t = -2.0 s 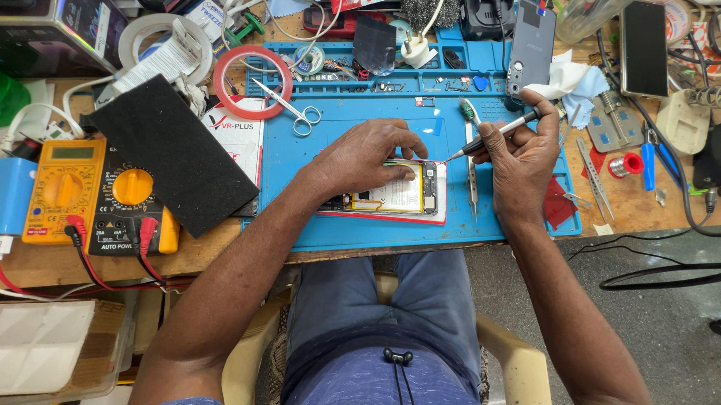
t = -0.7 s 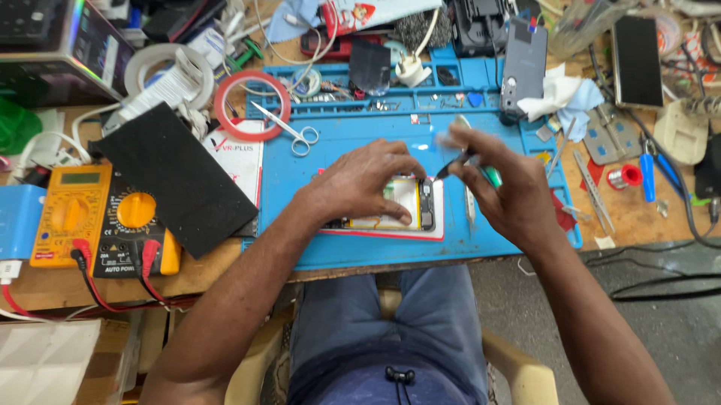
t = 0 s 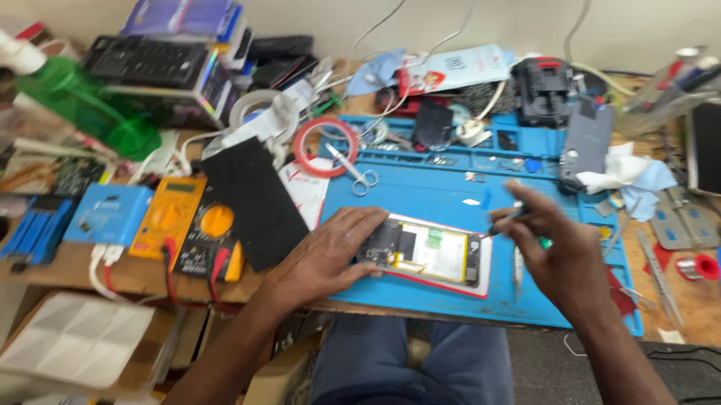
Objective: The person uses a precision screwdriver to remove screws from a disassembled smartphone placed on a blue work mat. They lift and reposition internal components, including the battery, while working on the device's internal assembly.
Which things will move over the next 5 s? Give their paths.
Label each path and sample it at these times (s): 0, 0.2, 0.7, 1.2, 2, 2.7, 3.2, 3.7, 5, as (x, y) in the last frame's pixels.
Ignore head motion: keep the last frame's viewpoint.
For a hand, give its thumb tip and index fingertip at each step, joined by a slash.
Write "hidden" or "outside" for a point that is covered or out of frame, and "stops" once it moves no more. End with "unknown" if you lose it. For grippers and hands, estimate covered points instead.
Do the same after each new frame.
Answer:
black and silver precision screwdriver: (507, 219) (505, 215) (531, 187) (365, 142) (407, 143) (530, 263) (531, 265) (502, 268) (491, 265)
opened smartphone with exposed battery: (421, 251) (414, 248) (411, 244) (396, 244) (397, 242) (410, 239) stops
left hand: (376, 273)/(382, 209) (373, 271)/(377, 208) (370, 268)/(371, 213) (369, 273)/(363, 218) (366, 271)/(363, 217) (421, 296)/(430, 256) (424, 299)/(430, 259) (423, 299)/(431, 259) (423, 275)/(430, 260)
right hand: (497, 226)/(513, 181) (497, 223)/(515, 178) (507, 184)/(544, 144) (364, 144)/(368, 109) (407, 137)/(429, 97) (531, 258)/(568, 237) (533, 259)/(569, 242) (490, 271)/(519, 243) (481, 271)/(498, 232)

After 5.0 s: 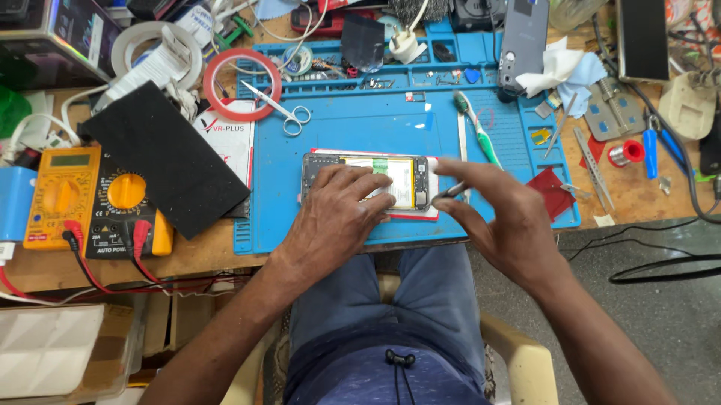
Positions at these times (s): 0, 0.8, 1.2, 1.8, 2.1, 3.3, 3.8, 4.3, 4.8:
black and silver precision screwdriver: (453, 192) (465, 175) (515, 134) (519, 155) stops
opened smartphone with exposed battery: (366, 182) (367, 177) (370, 179) (403, 184) (400, 180) (382, 180) (386, 182) (368, 178) (379, 174)
left hand: (384, 215)/(389, 198) (388, 200)/(390, 194) (401, 194)/(400, 143) (390, 199)/(394, 156) (380, 198)/(384, 161) (366, 198)/(373, 159) (362, 202)/(375, 169) (286, 216)/(269, 157) (362, 208)/(360, 154)
right hand: (443, 200)/(457, 156) (443, 190)/(469, 135) (513, 148)/(536, 90) (417, 207)/(415, 172) (416, 206)/(415, 178) (412, 204)/(402, 158) (420, 201)/(405, 167) (417, 205)/(415, 153) (401, 213)/(403, 158)

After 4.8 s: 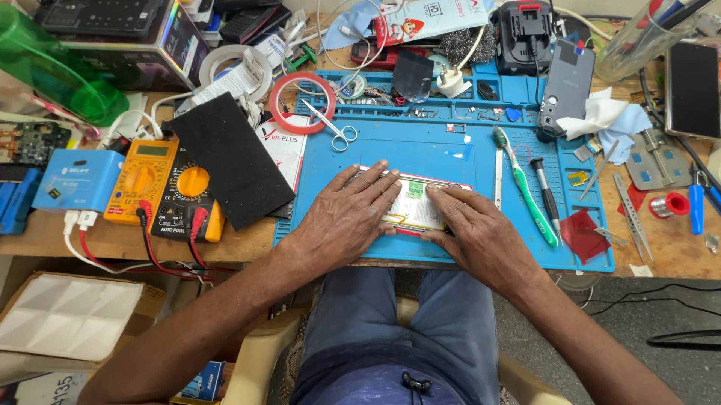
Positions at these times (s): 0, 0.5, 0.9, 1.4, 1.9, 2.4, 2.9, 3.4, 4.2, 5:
left hand: (391, 231)/(395, 183) (385, 236)/(398, 188) (389, 235)/(397, 191) (386, 229)/(404, 190) (389, 221)/(400, 178) (384, 218)/(395, 175) (383, 218)/(394, 174) (392, 245)/(413, 225) (398, 234)/(406, 179) (406, 235)/(415, 192)
right hand: (427, 241)/(434, 190) (426, 242)/(428, 179) (426, 242)/(429, 180) (425, 241)/(417, 205) (426, 229)/(429, 208) (406, 221)/(425, 213) (432, 223)/(435, 212) (446, 256)/(433, 230) (434, 244)/(444, 183) (437, 248)/(445, 191)

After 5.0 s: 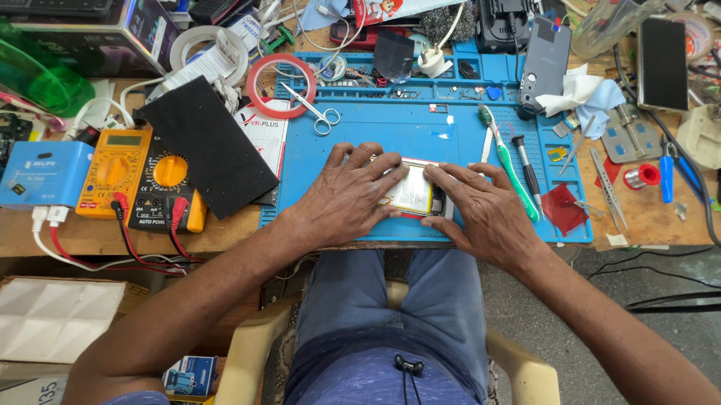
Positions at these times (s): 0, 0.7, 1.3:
left hand: (393, 215)/(401, 171) (383, 217)/(387, 164) (227, 122)/(210, 67)
right hand: (424, 227)/(431, 169) (442, 233)/(454, 167) (538, 171)/(572, 124)

